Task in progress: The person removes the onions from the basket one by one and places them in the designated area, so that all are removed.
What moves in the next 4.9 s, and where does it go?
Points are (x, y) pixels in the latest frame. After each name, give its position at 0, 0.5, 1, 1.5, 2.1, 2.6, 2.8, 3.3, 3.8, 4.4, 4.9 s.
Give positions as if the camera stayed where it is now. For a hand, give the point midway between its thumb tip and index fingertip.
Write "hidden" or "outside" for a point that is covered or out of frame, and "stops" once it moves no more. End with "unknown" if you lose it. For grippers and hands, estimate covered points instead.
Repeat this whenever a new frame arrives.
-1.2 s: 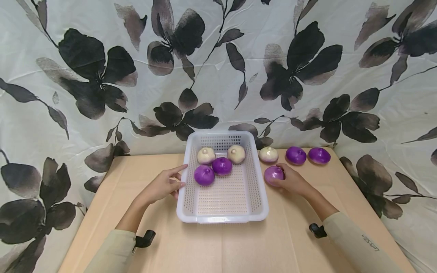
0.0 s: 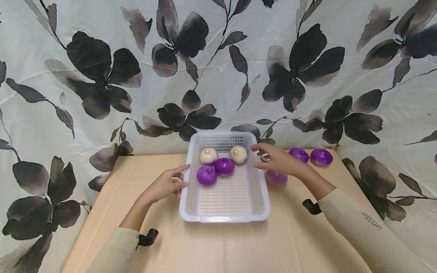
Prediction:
bright purple onion: (206, 175) (206, 175) (206, 175) (206, 175) (206, 183) (206, 184) (206, 186) (208, 184) (216, 172) (254, 156) (291, 156)
right hand: (252, 157) (224, 162) (205, 169) (203, 171) (203, 180) (201, 184) (200, 186) (202, 185) (210, 172) (250, 153) (289, 152)

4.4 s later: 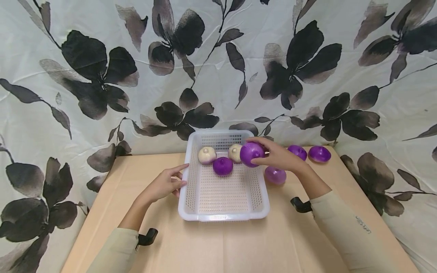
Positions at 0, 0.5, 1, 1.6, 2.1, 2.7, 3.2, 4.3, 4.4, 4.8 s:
bright purple onion: (252, 154) (289, 154) (302, 168) (303, 174) stops
right hand: (248, 151) (287, 150) (302, 162) (302, 168) (304, 167) (305, 169) (308, 167) (237, 142) (231, 144) (218, 152)

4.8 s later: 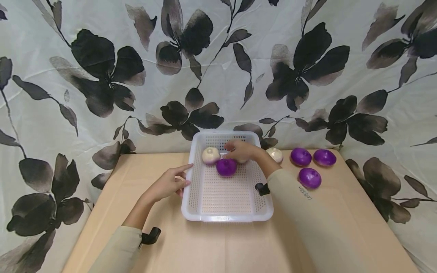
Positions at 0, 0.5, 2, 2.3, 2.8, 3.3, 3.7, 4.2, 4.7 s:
dark purple onion: (227, 167) (226, 166) (225, 165) (228, 159) (248, 149) (289, 151) (317, 155) (337, 168) (337, 178)
right hand: (222, 153) (221, 161) (220, 167) (223, 161) (242, 149) (286, 151) (313, 153) (335, 164) (339, 174)

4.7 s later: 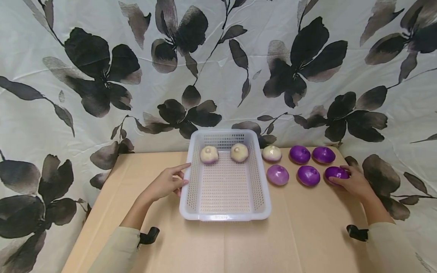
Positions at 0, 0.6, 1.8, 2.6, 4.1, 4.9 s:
right hand: (338, 172) (339, 171) (336, 154) (262, 131) (233, 149) (226, 155)

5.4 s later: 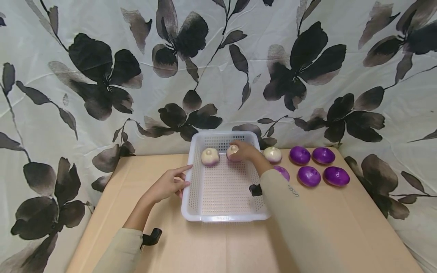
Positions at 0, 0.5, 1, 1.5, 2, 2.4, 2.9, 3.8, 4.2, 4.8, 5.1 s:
white onion with purple base: (234, 153) (241, 143) (262, 150) (287, 169) (288, 192) (285, 200) (284, 204) stops
right hand: (229, 150) (235, 141) (256, 146) (281, 167) (282, 191) (280, 200) (279, 203) (283, 196) (267, 170) (224, 151) (216, 151)

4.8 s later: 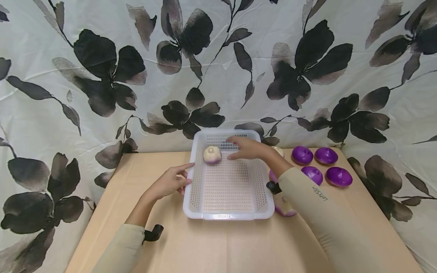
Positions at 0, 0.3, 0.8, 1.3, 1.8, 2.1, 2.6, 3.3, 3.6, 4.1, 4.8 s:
white onion with purple base: (212, 155) (212, 155) (212, 155) (211, 155) (212, 155) (215, 150) (223, 139) (254, 140) (274, 147) (303, 170) (318, 196)
right hand: (226, 150) (219, 150) (212, 149) (209, 153) (209, 154) (212, 149) (219, 138) (249, 138) (271, 145) (301, 169) (317, 195)

